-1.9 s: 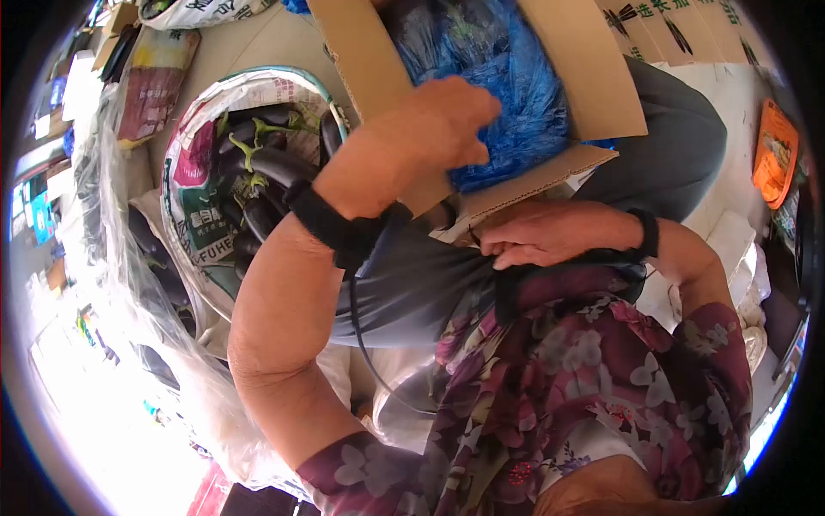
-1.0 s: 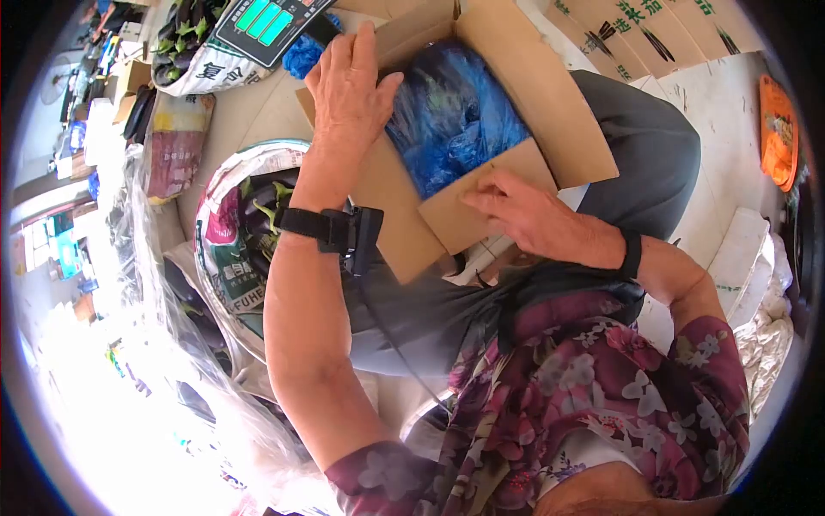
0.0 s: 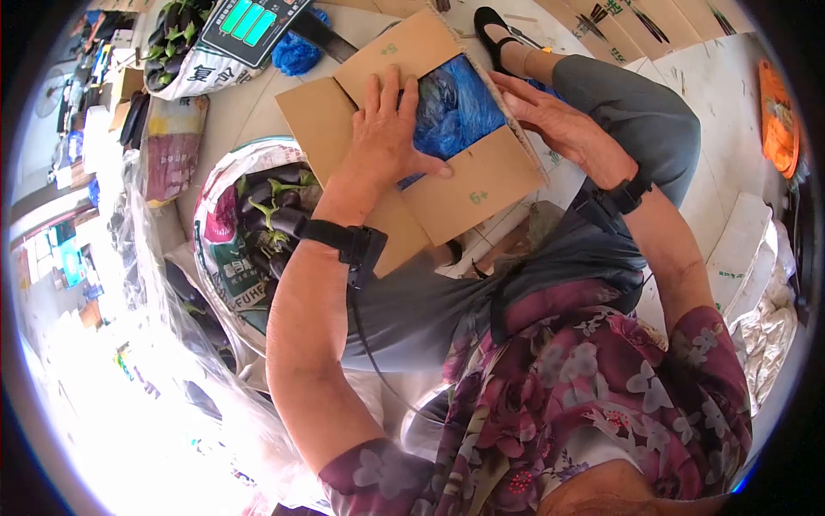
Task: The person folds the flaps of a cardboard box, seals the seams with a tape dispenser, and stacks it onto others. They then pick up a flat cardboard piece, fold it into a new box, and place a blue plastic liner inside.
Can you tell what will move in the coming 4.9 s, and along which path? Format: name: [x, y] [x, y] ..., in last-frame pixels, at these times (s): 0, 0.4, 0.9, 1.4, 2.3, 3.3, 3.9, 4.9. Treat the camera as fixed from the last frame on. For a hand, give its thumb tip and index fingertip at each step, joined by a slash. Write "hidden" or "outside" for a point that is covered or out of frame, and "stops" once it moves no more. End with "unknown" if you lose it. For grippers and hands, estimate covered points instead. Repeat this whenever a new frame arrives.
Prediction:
cardboard box with green print: [432, 139] [429, 136] [447, 130] [448, 132] [444, 122] [449, 135] [443, 121] [437, 131]
left hand: [436, 172]/[409, 80] [397, 123]/[368, 64] [400, 81]/[356, 53] [438, 108]/[407, 69] [398, 83]/[363, 55] [437, 88]/[409, 56] [458, 150]/[430, 96] [407, 85]/[370, 45]
right hand: [508, 90]/[490, 80] [478, 136]/[478, 73] [473, 132]/[478, 74] [481, 121]/[485, 75] [473, 128]/[486, 62] [579, 31]/outside [392, 76]/[379, 46] [384, 61]/[381, 30]

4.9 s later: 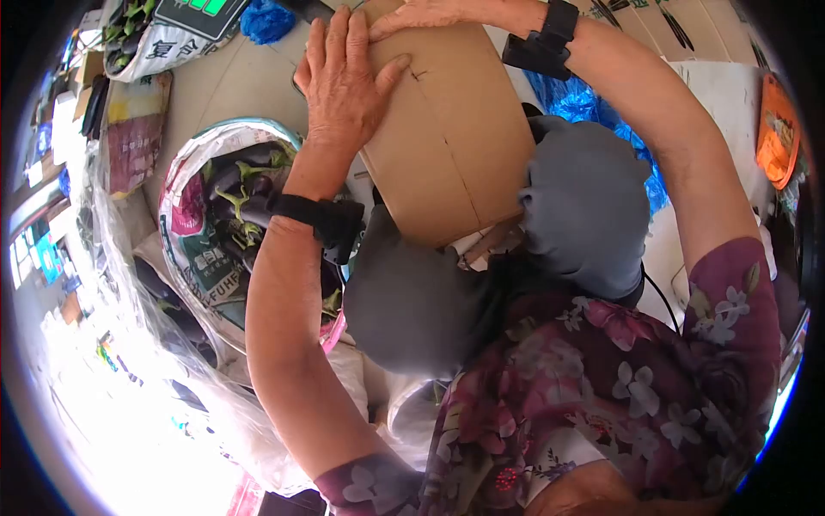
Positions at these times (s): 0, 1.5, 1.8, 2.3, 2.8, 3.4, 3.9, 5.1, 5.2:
cardboard box with green print: [438, 123] [447, 101] [445, 92] [446, 92] [419, 57] stops
yellow tape dispenser: [584, 65] [584, 65] [580, 62] [577, 65] [743, 111] [774, 174] [771, 163] [788, 274] [779, 297]
loose blue plastic bags: [580, 106] [624, 129] [609, 131] [601, 127] [662, 130] [713, 214] [714, 199] [751, 188] [751, 188]
left hand: [403, 63]/[359, 12] [402, 19]/outside [405, 18]/outside [399, 17]/outside [691, 164]/outside [710, 162]/[697, 147] [671, 104]/[674, 99] [767, 247]/[714, 218] [769, 273]/[717, 213]
right hand: [374, 32]/outside [565, 122]/[563, 119] [583, 77]/[582, 68] [590, 79]/[592, 64] [710, 121]/[728, 97] [751, 157]/[764, 137] [745, 148]/[763, 130] [705, 223]/[739, 169] [705, 218]/[747, 165]

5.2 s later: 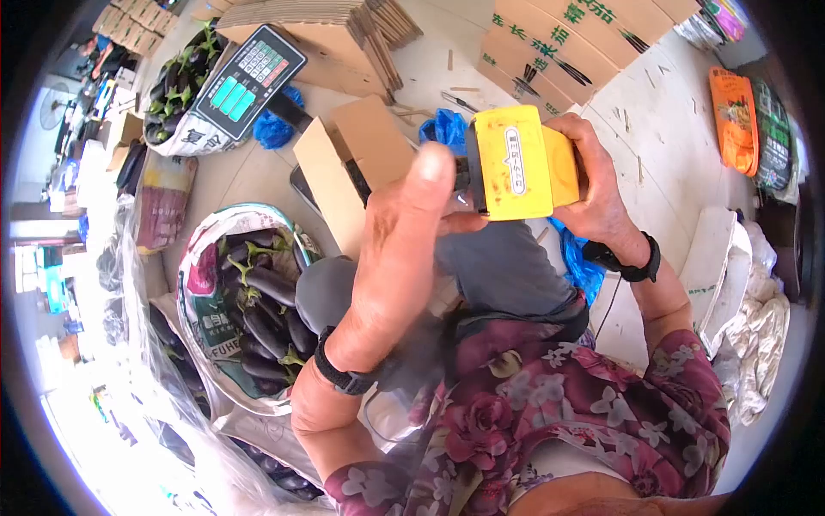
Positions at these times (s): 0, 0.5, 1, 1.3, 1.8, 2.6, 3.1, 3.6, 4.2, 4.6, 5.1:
cardboard box with green print: [351, 165] [351, 165] [351, 165] [351, 165] [351, 165] [351, 165] [336, 195] [332, 140] [339, 127] [348, 147] [348, 151]
yellow tape dispenser: [521, 163] [421, 150] [317, 178] [330, 175] [340, 177] [345, 180] [346, 179] [344, 178] [343, 186] [348, 182] [364, 176]
left hand: [425, 147]/[471, 162] [336, 176]/[351, 185] [290, 200]/[302, 209] [271, 230]/[281, 238] [294, 233]/[298, 242] [358, 229]/[361, 231] [320, 189]/[319, 187] [345, 145]/[318, 123] [344, 142]/[323, 126] [348, 146]/[331, 122] [350, 135]/[336, 111]
right hand: [530, 186]/[540, 127] [464, 200]/[434, 100] [354, 190]/[320, 147] [369, 184]/[329, 145] [382, 184]/[337, 147] [378, 186]/[340, 152] [377, 186]/[345, 149] [375, 178]/[353, 149] [381, 193]/[348, 158] [379, 183]/[351, 153] [398, 174]/[364, 142]

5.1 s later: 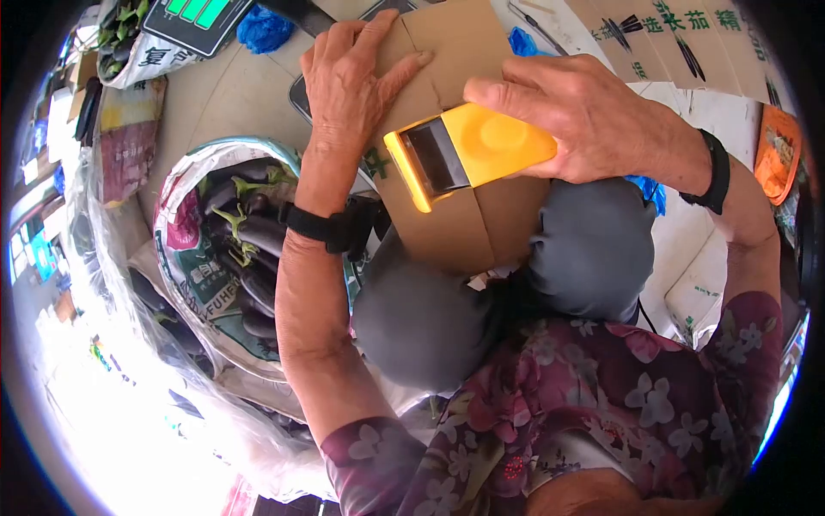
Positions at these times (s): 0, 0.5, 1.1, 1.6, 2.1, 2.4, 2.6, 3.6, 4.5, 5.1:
cardboard box with green print: [451, 110] [466, 199] [462, 193] [457, 117] [459, 135] [464, 130] [443, 133] [377, 161] [384, 144] [433, 130]
yellow tape dispenser: [464, 152] [452, 151] [453, 150] [481, 152] [606, 118] [573, 114] [552, 117] [371, 146] [544, 96] [560, 111]
left hand: [417, 54]/[394, 11] [409, 56]/[387, 15] [421, 65]/[389, 15] [422, 66]/[400, 14] [418, 69]/[394, 18] [404, 61]/[374, 12] [332, 119]/[369, 110] [294, 129]/[312, 107] [296, 146]/[324, 137] [352, 124]/[382, 126]
right hand: [514, 154]/[476, 92] [495, 163]/[464, 91] [502, 165]/[469, 89] [528, 152]/[493, 96] [625, 133]/[623, 82] [590, 132]/[583, 89] [566, 131]/[561, 93] [426, 145]/[398, 104] [564, 119]/[565, 70] [566, 125]/[561, 88]

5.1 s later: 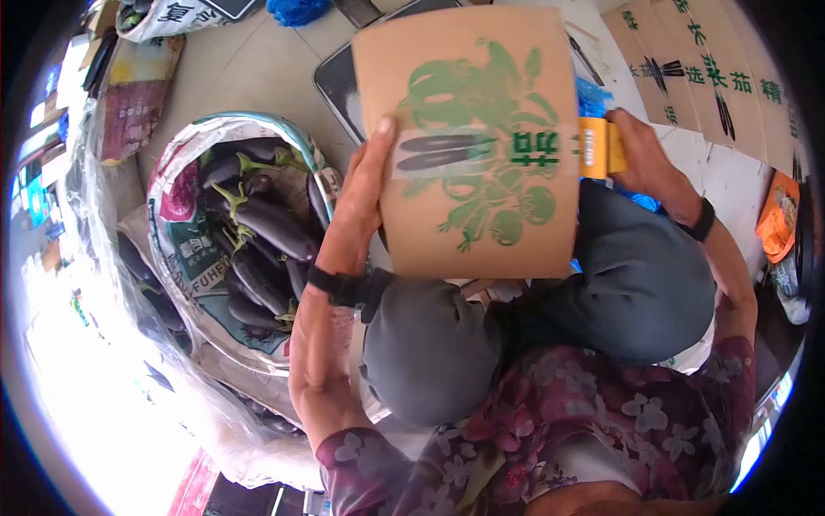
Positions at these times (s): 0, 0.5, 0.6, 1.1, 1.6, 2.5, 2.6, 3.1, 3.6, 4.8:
cardboard box with green print: [470, 144] [461, 134] [436, 139] [423, 136] [411, 124] stops
yellow tape dispenser: [598, 147] [479, 119] [420, 125] [419, 137] [621, 137] [519, 117] [518, 116] [515, 115] [542, 142] [516, 134]
loose blue plastic bags: [592, 98] [592, 98] [592, 98] [592, 98] [592, 98] [592, 98] [592, 98] [592, 98] [592, 98] [637, 189]
left hand: [383, 121]/[412, 128] [362, 111]/[386, 111] [312, 86]/[386, 85] [329, 59]/[330, 77] [321, 59]/[319, 96] [324, 63]/[324, 99] [329, 56]/[324, 89] [311, 61]/[310, 84] [309, 69]/[320, 99] [309, 73]/[321, 95]
right hand: [600, 163]/[604, 125] [529, 140]/[523, 75] [485, 135]/[472, 78] [485, 143]/[468, 87] [627, 162]/[641, 123] [523, 126]/[516, 110] [520, 118]/[520, 110] [527, 124]/[522, 106] [535, 143]/[532, 146] [612, 195]/[611, 193]

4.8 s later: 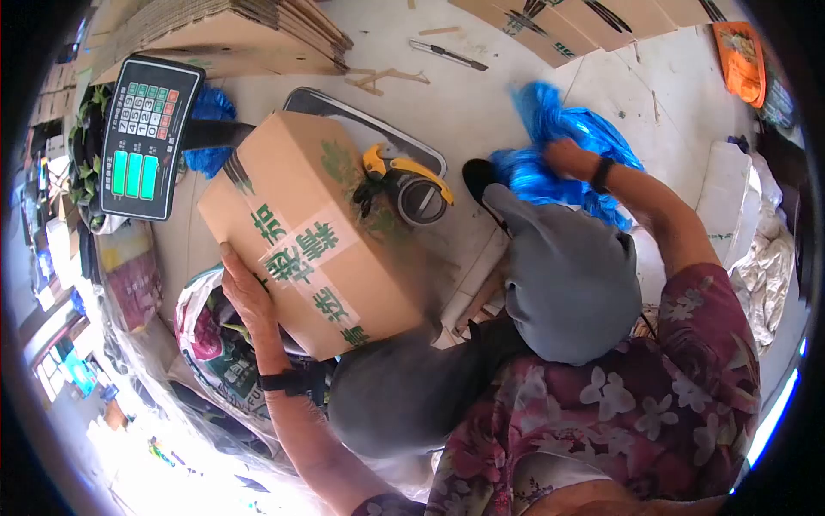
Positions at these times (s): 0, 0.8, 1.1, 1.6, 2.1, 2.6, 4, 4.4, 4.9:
cardboard box with green print: [316, 232] [317, 228] [327, 225] [397, 187] [416, 193] [408, 204] [371, 224] stops
yellow tape dispenser: [407, 184] [404, 184] [458, 141] [387, 69] [367, 124] [359, 111] [398, 119] [470, 17] [317, 206]
loose blue plastic bags: [567, 148] [589, 150] [589, 150] [589, 150] [589, 150] [589, 150] hidden hidden hidden
left hand: [225, 245]/[249, 244] [222, 243]/[249, 251] [228, 240]/[237, 216] [427, 201]/[360, 130] [347, 273]/[359, 269] [318, 280]/[351, 270] [235, 284]/[253, 255] [339, 326]/[335, 320] [310, 303]/[276, 299]
right hand: [553, 163]/[552, 162] [418, 185]/[414, 158] [482, 149]/[462, 127] [407, 27]/[364, 30] [400, 118]/[387, 101] [376, 94]/[360, 96] [432, 95]/[406, 89] [527, 11]/outside [472, 187]/[401, 93]

